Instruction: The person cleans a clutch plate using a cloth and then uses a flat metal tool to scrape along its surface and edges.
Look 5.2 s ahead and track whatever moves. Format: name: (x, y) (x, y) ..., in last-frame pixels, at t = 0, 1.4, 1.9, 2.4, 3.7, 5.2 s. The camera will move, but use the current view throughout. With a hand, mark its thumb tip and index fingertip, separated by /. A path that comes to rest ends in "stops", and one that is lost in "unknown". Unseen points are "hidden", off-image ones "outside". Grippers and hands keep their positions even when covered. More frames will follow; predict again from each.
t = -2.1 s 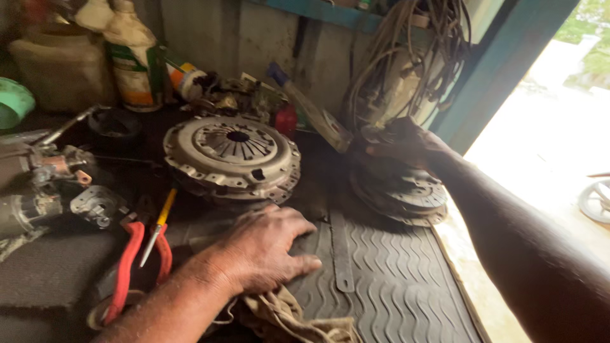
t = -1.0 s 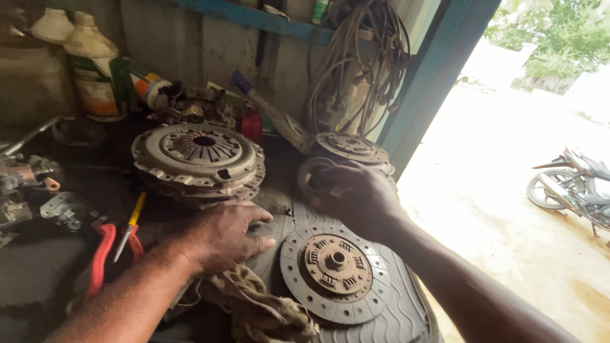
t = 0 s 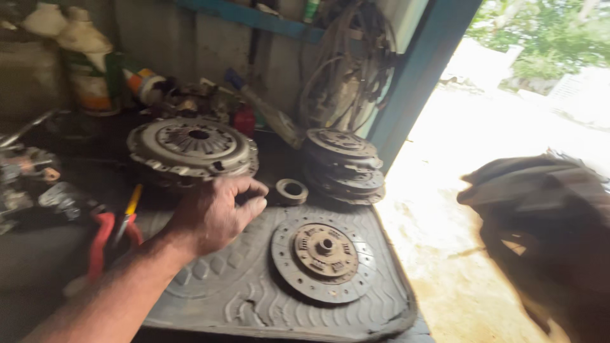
clutch friction disc with spring hub: (324, 255) (346, 249) (333, 263) (338, 262) (350, 284) (347, 270)
dirty beige cloth: (524, 214) (334, 278) (371, 270) (360, 256) (346, 227) (387, 213)
left hand: (264, 204)/(263, 192) (329, 238)/(322, 225) (327, 252)/(325, 240) (339, 255)/(326, 242) (340, 258)/(314, 233) (336, 254)/(314, 242)
right hand: (473, 221)/(465, 203) (316, 315)/(293, 298) (392, 267)/(380, 265) (363, 279)/(366, 272) (351, 230)/(353, 220) (402, 210)/(398, 201)

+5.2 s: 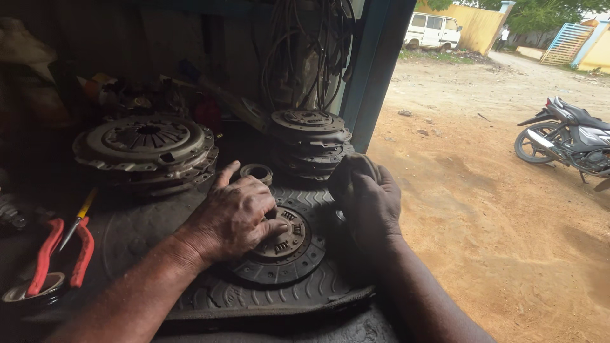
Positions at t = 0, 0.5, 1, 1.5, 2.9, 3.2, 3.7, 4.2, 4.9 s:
clutch friction disc with spring hub: (277, 240) (269, 234) (283, 254) (293, 230) (299, 237) (300, 255) (299, 239) (300, 233) (292, 258)
dirty beige cloth: (353, 179) (303, 200) (270, 208) (305, 186) (331, 199) (256, 211) (317, 189) (363, 231) (292, 196)
left hand: (287, 227)/(267, 217) (268, 281)/(234, 184) (264, 284)/(225, 178) (281, 277)/(242, 186) (267, 263)/(245, 220) (260, 273)/(244, 235) (265, 267)/(247, 204) (265, 266)/(252, 201) (300, 245)/(287, 220)
right hand: (356, 173)/(353, 165) (289, 212)/(290, 205) (271, 225)/(269, 216) (303, 193)/(287, 181) (318, 205)/(325, 199) (259, 232)/(256, 221) (315, 200)/(299, 184) (368, 239)/(356, 247) (298, 212)/(287, 202)

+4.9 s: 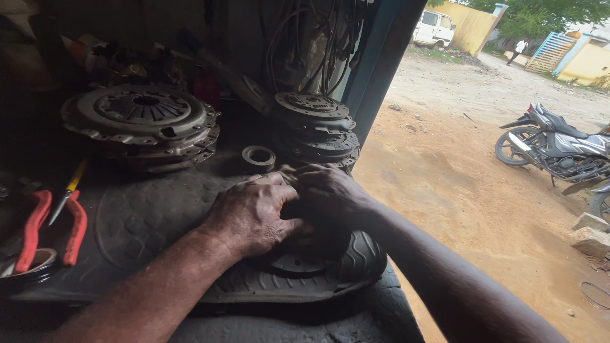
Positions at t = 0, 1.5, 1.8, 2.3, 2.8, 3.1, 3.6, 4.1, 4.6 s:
clutch friction disc with spring hub: (297, 243) (293, 214) (297, 222) (308, 228) (298, 225) (291, 229) (293, 235) (290, 238) (298, 237)
dirty beige cloth: (297, 181) (284, 240) (328, 234) (277, 189) (282, 190) (307, 201) (324, 213) (297, 221) (335, 239)
left hand: (307, 230)/(293, 204) (276, 205)/(266, 188) (275, 204)/(263, 187) (252, 203)/(255, 188) (247, 213)/(250, 193) (246, 211)/(254, 194) (281, 255)/(280, 193) (276, 271)/(282, 194) (280, 267)/(279, 198)
right hand: (303, 197)/(291, 186) (320, 277)/(307, 257) (344, 252)/(334, 252) (269, 198)/(271, 196) (287, 214)/(285, 209) (301, 218)/(302, 211) (329, 229)/(324, 224) (301, 216)/(297, 212) (335, 248)/(319, 257)

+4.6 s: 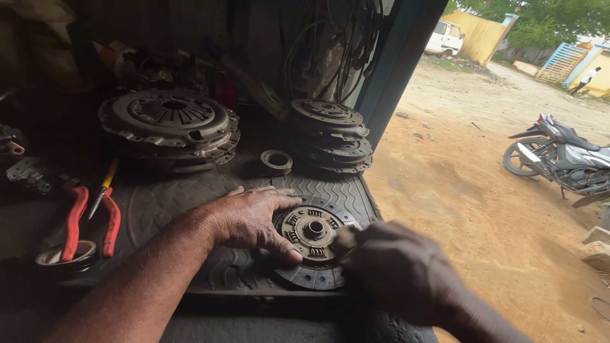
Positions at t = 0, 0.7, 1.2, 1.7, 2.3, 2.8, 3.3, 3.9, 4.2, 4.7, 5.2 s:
clutch friction disc with spring hub: (314, 239) (318, 243) (317, 237) (308, 239) (294, 230) (294, 232) (291, 229) (299, 245) (308, 249) (309, 235) (307, 234)
dirty beige cloth: (351, 242) (313, 206) (360, 198) (353, 204) (316, 214) (327, 211) (333, 209) (335, 213) (336, 210) (338, 212) (326, 208)
right hand: (351, 251)/(335, 259) (319, 220)/(311, 220) (358, 187)/(359, 193) (303, 239)/(302, 225) (309, 221)/(311, 224) (306, 230)/(302, 226) (309, 237)/(307, 235) (291, 212)/(298, 211) (302, 210)/(297, 207) (324, 241)/(318, 247) (310, 213)/(314, 213)

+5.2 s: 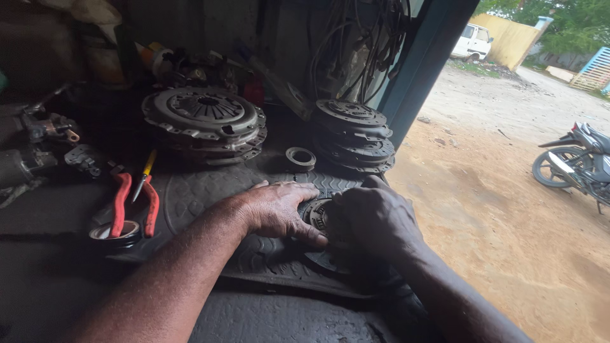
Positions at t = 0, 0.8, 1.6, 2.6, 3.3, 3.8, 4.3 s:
clutch friction disc with spring hub: (331, 227) (338, 228) (328, 225) (343, 227) (347, 228) (341, 224) (339, 228)
dirty beige cloth: (351, 202) (374, 225) (360, 200) (371, 207) (380, 202) (378, 211) (379, 215)
left hand: (325, 247)/(315, 187) (326, 248)/(315, 187) (316, 260)/(315, 188) (320, 260)/(315, 189) (327, 254)/(318, 188) (328, 247)/(312, 186) (329, 213)/(311, 188)
right hand: (335, 206)/(338, 207) (361, 255)/(357, 262) (331, 227)/(325, 210) (357, 215)/(360, 218) (358, 208)/(371, 223) (366, 242)/(371, 235) (354, 243)/(351, 230)

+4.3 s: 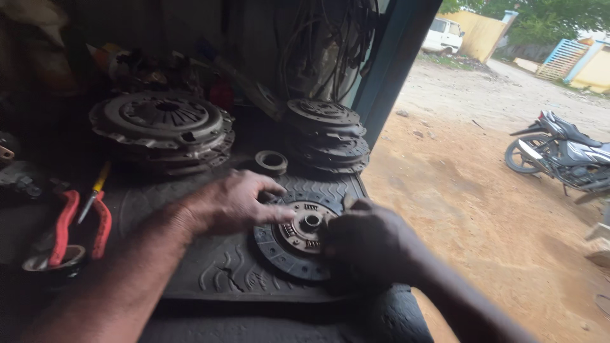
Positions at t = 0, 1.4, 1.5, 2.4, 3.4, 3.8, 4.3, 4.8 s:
clutch friction disc with spring hub: (308, 232) (303, 218) (308, 218) (301, 227) (314, 215) (323, 227) (331, 238) (316, 228)
dirty beige cloth: (348, 214) (318, 208) (340, 194) (296, 185) (351, 222) (367, 172) (320, 184) (354, 259)
left hand: (295, 217)/(278, 191) (285, 261)/(285, 186) (285, 259)/(285, 186) (285, 257)/(274, 180) (281, 259)/(271, 185) (299, 261)/(298, 189) (335, 283)/(329, 225) (339, 280)/(327, 209)
right hand: (323, 245)/(321, 233) (299, 233)/(297, 231) (303, 213)/(329, 191) (310, 183)/(299, 178) (289, 243)/(273, 231) (355, 150)/(357, 148) (312, 200)/(294, 192) (359, 294)/(347, 280)

